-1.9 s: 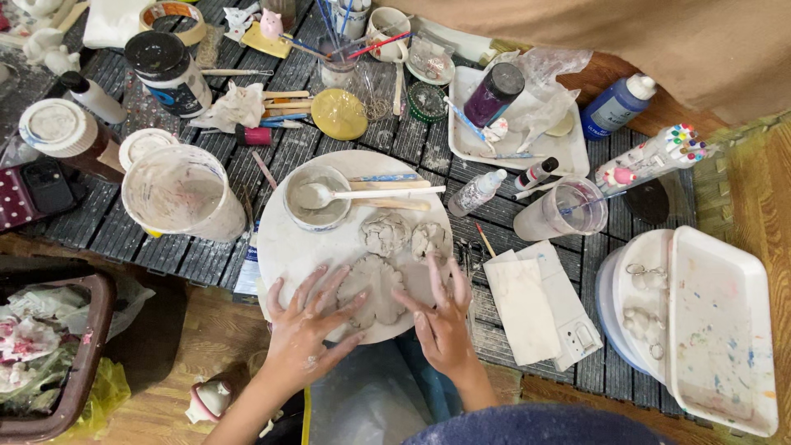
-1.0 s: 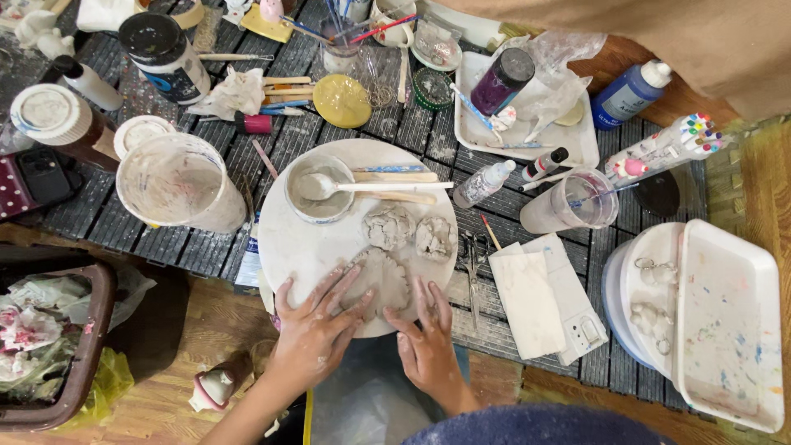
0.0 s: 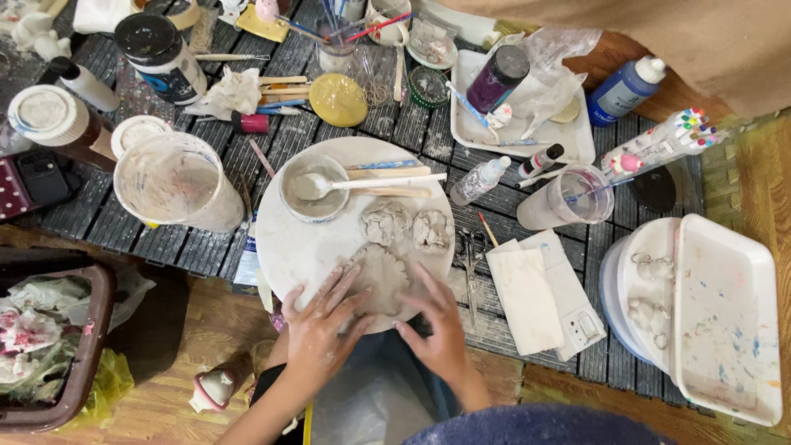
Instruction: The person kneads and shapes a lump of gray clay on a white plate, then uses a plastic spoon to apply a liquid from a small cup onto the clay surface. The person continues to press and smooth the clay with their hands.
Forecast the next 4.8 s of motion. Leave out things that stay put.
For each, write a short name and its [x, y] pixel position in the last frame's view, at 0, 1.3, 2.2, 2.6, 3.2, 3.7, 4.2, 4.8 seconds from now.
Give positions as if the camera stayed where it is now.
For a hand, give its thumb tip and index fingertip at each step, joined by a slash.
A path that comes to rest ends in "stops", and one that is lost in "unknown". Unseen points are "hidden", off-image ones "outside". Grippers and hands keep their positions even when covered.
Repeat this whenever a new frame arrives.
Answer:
flattened gray clay piece: [377, 281] [364, 282] [369, 284] [369, 286] [346, 284] [349, 280] [369, 276] [369, 276]
small cup of clay slip: [315, 189] [315, 189] [315, 189] [315, 189] [315, 189] [315, 189] [288, 241] [310, 248]
long white plastic spoon: [370, 183] [370, 183] [370, 183] [370, 183] [370, 183] [370, 183] [313, 197] [350, 294]
left hand: [370, 319]/[368, 291] [348, 299]/[343, 282] [358, 295]/[345, 266] [359, 284]/[359, 257] [325, 294]/[326, 277] [323, 292]/[315, 258] [323, 273]/[229, 218] [324, 277]/[279, 228]
right hand: [396, 323]/[401, 294] [378, 318]/[381, 309] [384, 289]/[405, 258] [380, 283]/[396, 265] [371, 265]/[366, 262] [384, 260]/[378, 248] [354, 191]/[347, 164] [391, 270]/[380, 270]

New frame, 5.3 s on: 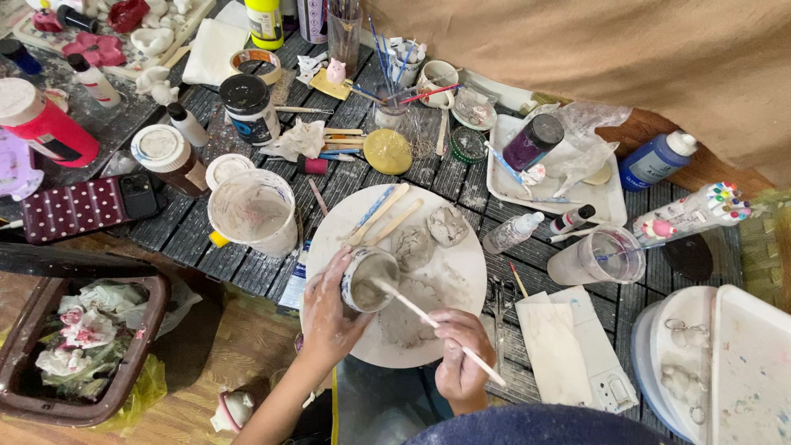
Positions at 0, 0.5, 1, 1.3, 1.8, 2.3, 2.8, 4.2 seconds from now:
small cup of clay slip: [368, 279] [374, 279] [366, 278] [357, 272] [353, 270] [355, 283] [350, 284] [359, 308]
long white plastic spoon: [436, 326] [434, 307] [489, 319] [483, 328] [482, 345] [464, 349] [465, 352] [482, 351]
left hand: [376, 310]/[347, 256] [376, 310]/[351, 256] [378, 308]/[338, 251] [381, 302]/[326, 252] [379, 298]/[322, 253] [373, 322]/[312, 270] [364, 312]/[312, 264] [384, 328]/[320, 283]
right hand: [447, 335]/[438, 327] [456, 308]/[440, 305] [525, 328]/[509, 327] [513, 339]/[501, 336] [504, 362]/[491, 350] [491, 387]/[484, 375] [494, 390]/[484, 375] [485, 424]/[491, 395]

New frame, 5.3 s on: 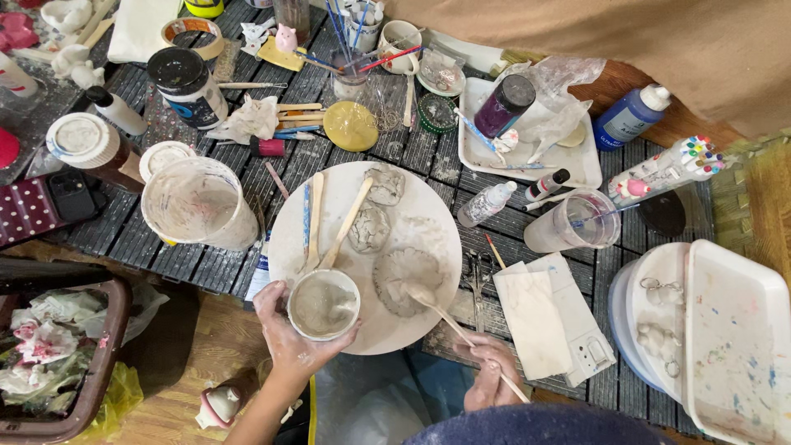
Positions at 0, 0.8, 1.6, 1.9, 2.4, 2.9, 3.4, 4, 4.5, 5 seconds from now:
small cup of clay slip: [324, 305] [323, 307] [320, 296] [314, 278] [315, 262] stops
long white plastic spoon: [463, 336] [468, 339] [480, 338] [477, 340] [479, 341] [473, 344] [464, 345] [468, 340] [465, 342] [462, 324]
left hand: [353, 322]/[278, 286] [353, 323]/[277, 287] [347, 321]/[267, 281] [338, 304]/[258, 258] [335, 308]/[277, 285] [367, 332]/[364, 310] [360, 331]/[357, 306] [358, 330]/[359, 305] [357, 329]/[359, 304] [341, 331]/[337, 316]
right hand: [500, 369]/[484, 359] [504, 368]/[487, 359] [522, 369]/[507, 358] [518, 363]/[501, 353] [524, 357]/[504, 343] [515, 364]/[497, 353] [500, 365]/[488, 350] [501, 356]/[486, 345] [492, 361]/[479, 347] [496, 339]/[481, 327]

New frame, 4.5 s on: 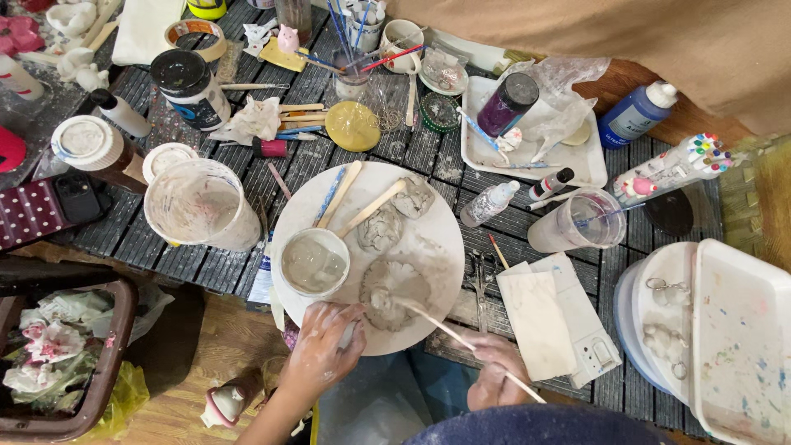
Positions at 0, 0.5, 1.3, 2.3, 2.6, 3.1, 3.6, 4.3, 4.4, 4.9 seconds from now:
small cup of clay slip: [314, 263] [314, 263] [314, 263] [337, 288] [337, 289] [339, 288] [318, 278] stops
long white plastic spoon: [467, 344] [464, 326] [498, 322] [398, 339] [412, 325] [413, 298] [473, 314] [458, 321] [465, 324] [465, 328]
left hand: [359, 330]/[360, 306] [343, 333]/[338, 317] [331, 316]/[263, 286] [342, 312]/[305, 275] [344, 313]/[305, 277] [344, 313]/[304, 276] [344, 303]/[275, 259] stops
right hand: [494, 363]/[481, 348] [498, 341]/[483, 328] [540, 339]/[522, 330] [417, 347]/[404, 341] [439, 321]/[423, 321] [457, 291]/[438, 298] [512, 324]/[500, 317] [481, 334]/[467, 321] [494, 338]/[482, 323] [492, 342]/[479, 327]

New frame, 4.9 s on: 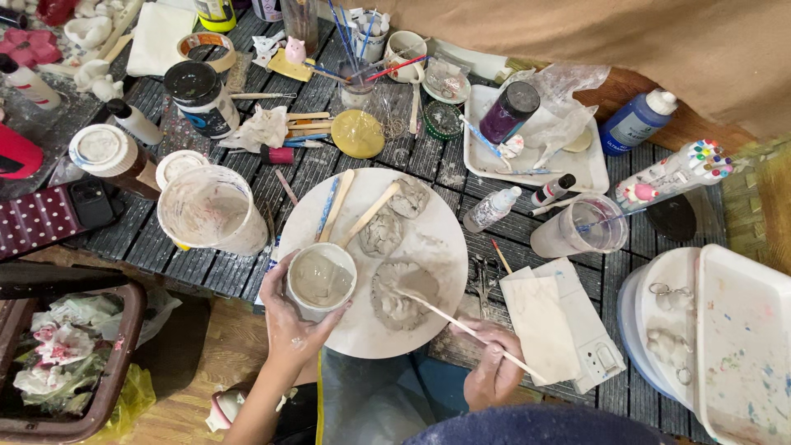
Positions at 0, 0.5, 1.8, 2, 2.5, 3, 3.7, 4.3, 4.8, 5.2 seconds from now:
small cup of clay slip: [321, 279] [320, 280] [320, 281] [320, 281] [318, 280] [319, 280] [345, 289] [343, 288] stops
long white plastic spoon: [467, 330] [484, 339] [476, 312] [495, 315] [496, 314] [486, 328] [411, 327] [418, 316] [446, 304] [469, 319]
left hand: [347, 305]/[282, 263] [346, 306]/[281, 263] [347, 305]/[282, 265] [347, 305]/[283, 265] [346, 304]/[281, 263] [346, 304]/[281, 263] [348, 313]/[314, 278] [347, 313]/[314, 277] [348, 314]/[308, 276] [345, 314]/[303, 271]
right hand: [494, 344]/[481, 329] [510, 358]/[497, 341] [510, 319]/[499, 314] [531, 324]/[518, 318] [530, 325]/[518, 318] [513, 340]/[496, 331] [416, 336]/[413, 328] [451, 317]/[435, 316] [490, 308]/[474, 309] [498, 331]/[483, 324]

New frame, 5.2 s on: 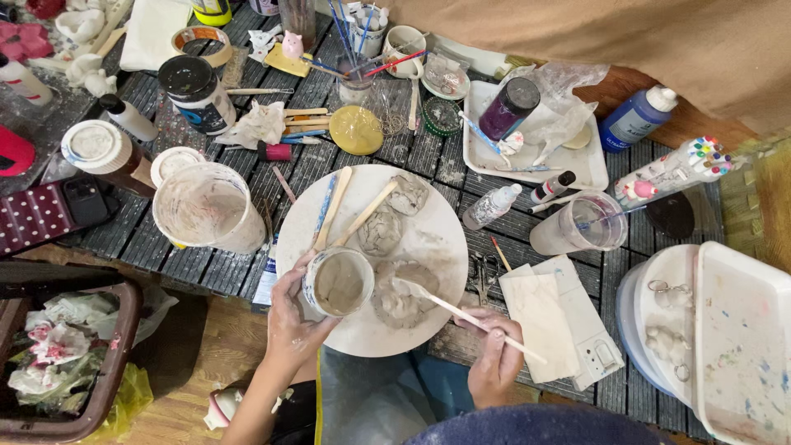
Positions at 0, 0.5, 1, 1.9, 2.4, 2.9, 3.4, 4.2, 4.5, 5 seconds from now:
long white plastic spoon: [467, 318] [473, 316] [476, 301] [472, 309] [476, 307] [470, 304] [519, 303] [472, 286] [468, 288] [459, 287]
left hand: [343, 312]/[301, 270] [344, 313]/[303, 270] [345, 314]/[304, 270] [344, 311]/[303, 269] [345, 311]/[303, 269] [344, 309]/[301, 269] [343, 308]/[293, 264] [356, 329]/[318, 269] [347, 319]/[310, 257] [349, 309]/[304, 255]
right hand: [496, 329]/[482, 322] [506, 327]/[493, 320] [502, 305]/[491, 296] [510, 313]/[496, 307] [510, 308]/[491, 302] [504, 305]/[489, 302] [561, 310]/[548, 304] [512, 292]/[499, 290] [509, 295]/[497, 293] [507, 300]/[492, 298]

